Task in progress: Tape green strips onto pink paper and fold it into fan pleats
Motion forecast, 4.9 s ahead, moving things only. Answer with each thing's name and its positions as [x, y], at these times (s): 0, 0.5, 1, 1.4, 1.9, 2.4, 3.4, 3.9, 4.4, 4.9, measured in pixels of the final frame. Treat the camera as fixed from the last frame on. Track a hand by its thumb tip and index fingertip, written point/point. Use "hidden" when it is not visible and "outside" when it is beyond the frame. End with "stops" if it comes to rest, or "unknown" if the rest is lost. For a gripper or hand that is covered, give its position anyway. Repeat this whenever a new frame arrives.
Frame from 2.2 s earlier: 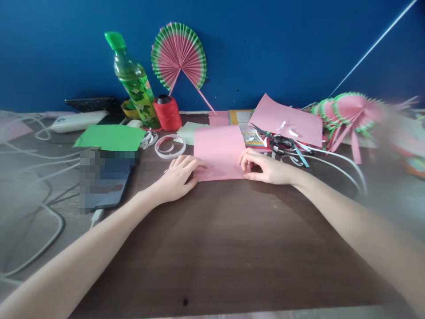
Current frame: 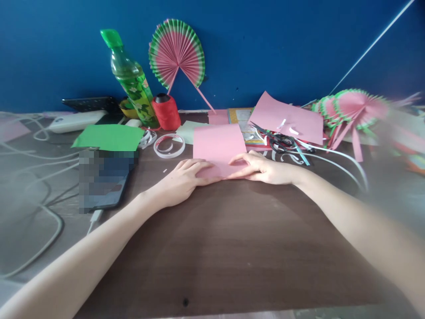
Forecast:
pink paper sheet with green edge strips: [219, 150] [219, 150] [219, 150] [219, 149] [219, 150] [219, 150] [221, 151] [221, 152] [222, 142] [222, 136]
left hand: [192, 180]/[221, 179] [193, 180]/[222, 180] [193, 176]/[215, 180] [194, 175]/[211, 181] [194, 177]/[206, 182] [192, 179]/[205, 183] [200, 179]/[198, 180] [202, 181]/[198, 181] [193, 156]/[193, 158] [191, 100]/[190, 107]
right hand: [243, 177]/[227, 179] [243, 177]/[230, 182] [247, 176]/[236, 180] [250, 177]/[239, 181] [251, 177]/[250, 179] [239, 175]/[246, 174] [245, 172]/[247, 173] [249, 177]/[249, 177] [253, 152]/[252, 152] [254, 97]/[258, 96]

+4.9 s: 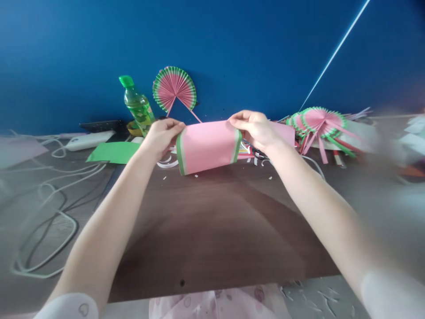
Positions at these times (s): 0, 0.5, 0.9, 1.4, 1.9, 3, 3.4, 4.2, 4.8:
pink paper sheet with green edge strips: [209, 148] [212, 182] [217, 205] [218, 207] [216, 208] [214, 199] stops
left hand: [185, 124]/[184, 128] [187, 144]/[187, 148] [193, 170]/[192, 171] [193, 171]/[194, 172] [187, 173]/[193, 172] [191, 167]/[201, 168] [196, 169]/[199, 168] [192, 175]/[203, 167] [191, 172]/[192, 174]
right hand: [228, 121]/[231, 120] [223, 144]/[223, 142] [227, 165]/[226, 167] [229, 168]/[222, 170] [232, 169]/[223, 170] [228, 165]/[214, 169] [228, 165]/[212, 168] [231, 172]/[217, 169] [229, 169]/[223, 172]

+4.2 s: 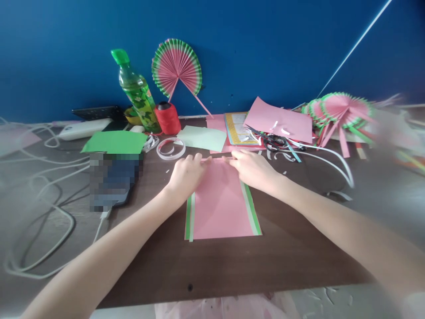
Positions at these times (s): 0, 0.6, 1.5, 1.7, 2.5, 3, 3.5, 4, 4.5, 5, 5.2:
pink paper sheet with green edge strips: [220, 196] [220, 196] [229, 208] [228, 205] [215, 127] [207, 147] [210, 153] stops
left hand: [198, 168]/[209, 158] [197, 164]/[197, 166] [209, 166]/[204, 167] [207, 165]/[207, 163] [199, 146]/[202, 146] [209, 167]/[209, 170] [208, 176]/[206, 176] [201, 179]/[201, 181] [202, 181]/[198, 179] [202, 183]/[206, 177] [203, 182]/[208, 180]
right hand: [242, 165]/[225, 162] [239, 161]/[231, 165] [228, 162]/[228, 165] [229, 162]/[228, 164] [241, 138]/[234, 139] [229, 161]/[229, 166] [227, 175]/[229, 175] [228, 176]/[229, 176] [226, 178]/[229, 176] [226, 179]/[225, 177] [227, 179]/[219, 179]

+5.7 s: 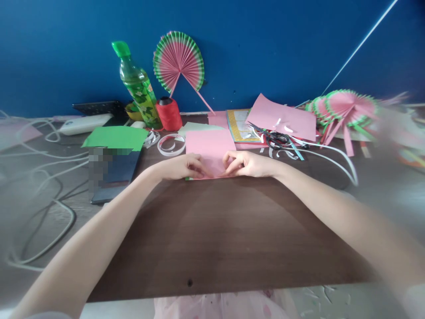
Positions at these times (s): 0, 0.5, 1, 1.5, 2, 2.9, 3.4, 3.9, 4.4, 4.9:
left hand: [203, 178]/[209, 179] [202, 178]/[208, 180] [201, 175]/[209, 177] [199, 178]/[204, 179] [196, 180]/[200, 178] stops
right hand: [229, 178]/[222, 180] [230, 177]/[223, 181] [231, 175]/[222, 181] [229, 176]/[222, 181] [230, 176]/[221, 180] [236, 171]/[227, 175] [239, 178]/[238, 174] stops

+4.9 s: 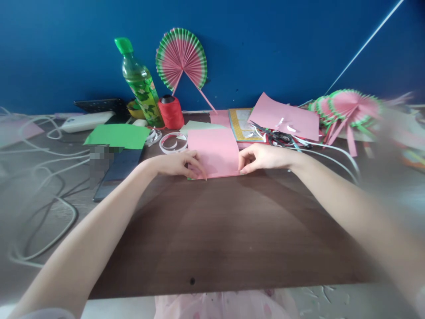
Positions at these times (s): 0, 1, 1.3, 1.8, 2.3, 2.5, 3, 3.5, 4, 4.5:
left hand: [199, 179]/[203, 179] [199, 178]/[205, 178] [198, 178]/[204, 179] [198, 178]/[204, 179] [197, 177]/[209, 176] [196, 176]/[211, 173] [194, 176]/[208, 179] [197, 175]/[206, 176] [201, 171]/[207, 172] [207, 146]/[209, 148]
right hand: [241, 175]/[242, 172] [241, 173]/[242, 171] [241, 174]/[244, 172] [242, 174]/[244, 172] [242, 174]/[226, 172] [243, 173]/[227, 177] [243, 173]/[235, 178] [244, 173]/[241, 176] [239, 174]/[235, 167] [242, 147]/[240, 150]

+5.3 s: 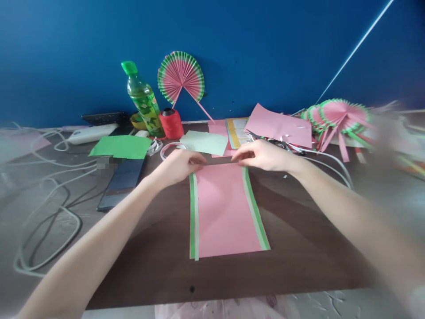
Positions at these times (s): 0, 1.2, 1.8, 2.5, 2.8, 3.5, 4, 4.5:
pink paper sheet with green edge strips: [224, 206] [227, 206] [226, 207] [227, 209] [227, 209] [228, 211] [224, 210] [224, 192]
left hand: [201, 166]/[206, 166] [195, 171]/[200, 172] [195, 172]/[210, 170] [197, 178]/[211, 175] [203, 180]/[215, 174] [204, 172]/[205, 174] [205, 172]/[207, 172] [205, 160]/[209, 162]
right hand: [238, 164]/[233, 164] [244, 167]/[235, 171] [245, 166]/[230, 171] [247, 170]/[231, 176] [244, 177]/[230, 176] [240, 170]/[237, 172] [236, 170]/[229, 173] [236, 156]/[231, 159]

